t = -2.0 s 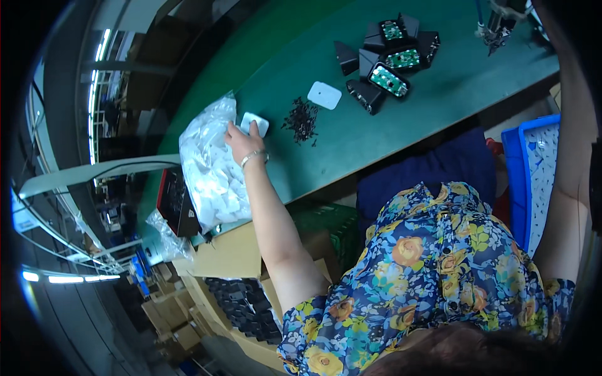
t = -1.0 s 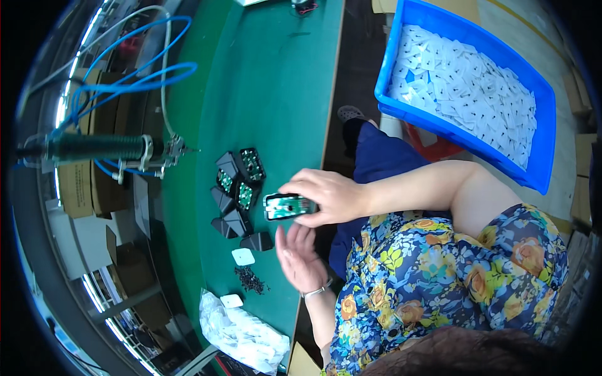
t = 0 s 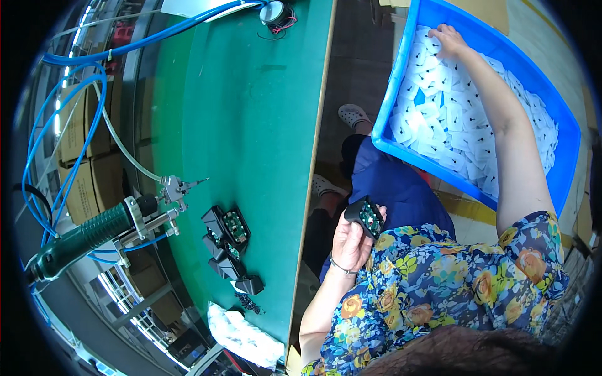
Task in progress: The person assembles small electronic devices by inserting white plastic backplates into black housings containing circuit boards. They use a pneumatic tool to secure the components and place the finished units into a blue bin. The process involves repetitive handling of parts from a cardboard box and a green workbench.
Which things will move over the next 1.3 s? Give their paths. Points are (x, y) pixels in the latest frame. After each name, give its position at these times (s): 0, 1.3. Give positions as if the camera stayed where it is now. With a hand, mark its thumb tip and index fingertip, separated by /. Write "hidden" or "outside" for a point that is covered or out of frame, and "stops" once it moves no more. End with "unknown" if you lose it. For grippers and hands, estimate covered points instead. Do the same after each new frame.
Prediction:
black housing with circuit board: (365, 216) (349, 216)
left hand: (354, 228)/(363, 206) (349, 224)/(319, 207)
right hand: (443, 57)/(429, 34) (359, 191)/(329, 201)

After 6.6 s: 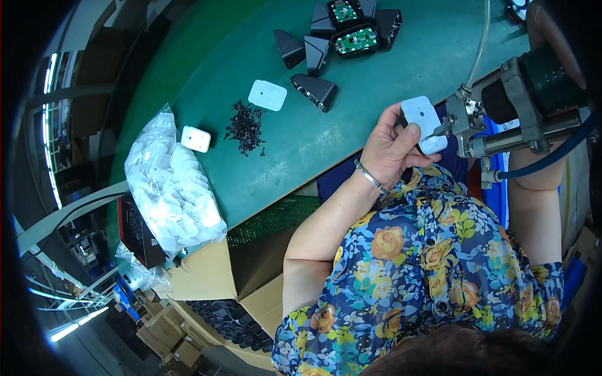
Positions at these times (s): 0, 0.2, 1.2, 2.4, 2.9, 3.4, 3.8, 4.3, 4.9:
black housing with circuit board: (418, 127) (418, 122) (214, 85) (231, 85) stops
black housing with circuit board: (388, 27) (388, 27) (388, 27) (421, 150) (404, 151) (416, 156) (416, 155) (421, 144) (427, 140)
white plastic backplate: (423, 123) (424, 119) (215, 81) (227, 86) stops
white plastic backplate: hidden hidden hidden hidden hidden (504, 144) (487, 137) (484, 117) (468, 118)
left hand: (413, 122)/(413, 102) (417, 121)/(413, 102) (207, 91)/(193, 94) (458, 123)/(470, 149) (458, 125)/(465, 144) (471, 127)/(476, 140) (467, 126)/(466, 132) (460, 138)/(449, 116) (457, 150)/(446, 106)

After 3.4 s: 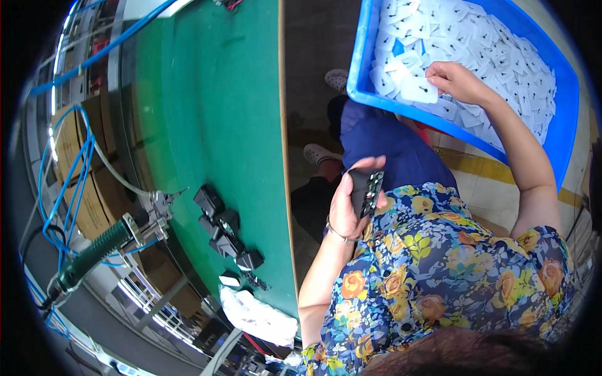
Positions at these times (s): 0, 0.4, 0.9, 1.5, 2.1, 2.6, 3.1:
black housing with circuit board: (367, 192) (364, 194) (358, 186) (359, 176) (335, 179) (353, 171) (344, 178)
white plastic backplate: (419, 89) (365, 161) (344, 152) (338, 166) (341, 182) (338, 187) (335, 192)
left hand: (342, 176)/(370, 159) (328, 196)/(353, 171) (329, 213)/(327, 184) (348, 206)/(315, 183) (336, 209)/(294, 198) (352, 199)/(307, 189) (345, 209)/(295, 193)
right hand: (429, 84)/(431, 86) (381, 137)/(362, 141) (352, 107)/(318, 136) (337, 137)/(315, 164) (342, 135)/(307, 171) (341, 144)/(307, 168) (330, 179)/(307, 167)

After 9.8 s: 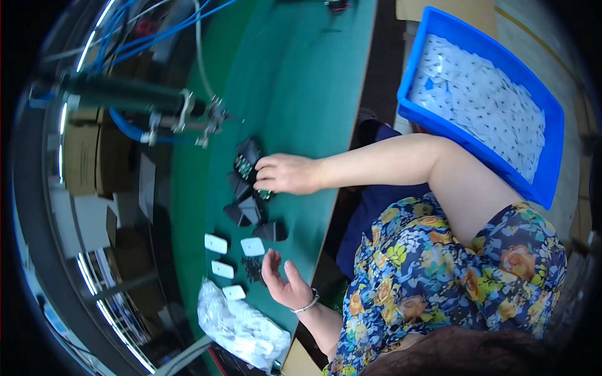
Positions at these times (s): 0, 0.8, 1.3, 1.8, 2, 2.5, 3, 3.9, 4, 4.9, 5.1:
black housing with circuit board: (266, 185) (375, 209) (373, 210) (374, 214) (374, 214) (368, 218) (359, 206) (350, 191) (349, 190) (349, 192) (326, 202)
white plastic backplate: hidden hidden hidden hidden (459, 107) (378, 193) (348, 160) (347, 177) (347, 179) (319, 204) (313, 209)
left hand: (287, 262)/(268, 254) (367, 186)/(387, 180) (365, 188)/(381, 181) (363, 194)/(378, 185) (362, 195)/(379, 184) (337, 207)/(365, 190) (318, 208)/(333, 178) (349, 200)/(313, 183) (350, 200)/(312, 183) (345, 206)/(306, 185) (323, 218)/(288, 195)
right hand: (275, 191)/(258, 187) (410, 205)/(399, 177) (452, 118)/(468, 94) (453, 118)/(467, 98) (454, 121)/(464, 93) (399, 212)/(358, 164) (367, 124)/(337, 139) (348, 145)/(311, 165) (348, 146)/(311, 166) (340, 155)/(311, 168) (320, 199)/(298, 184)

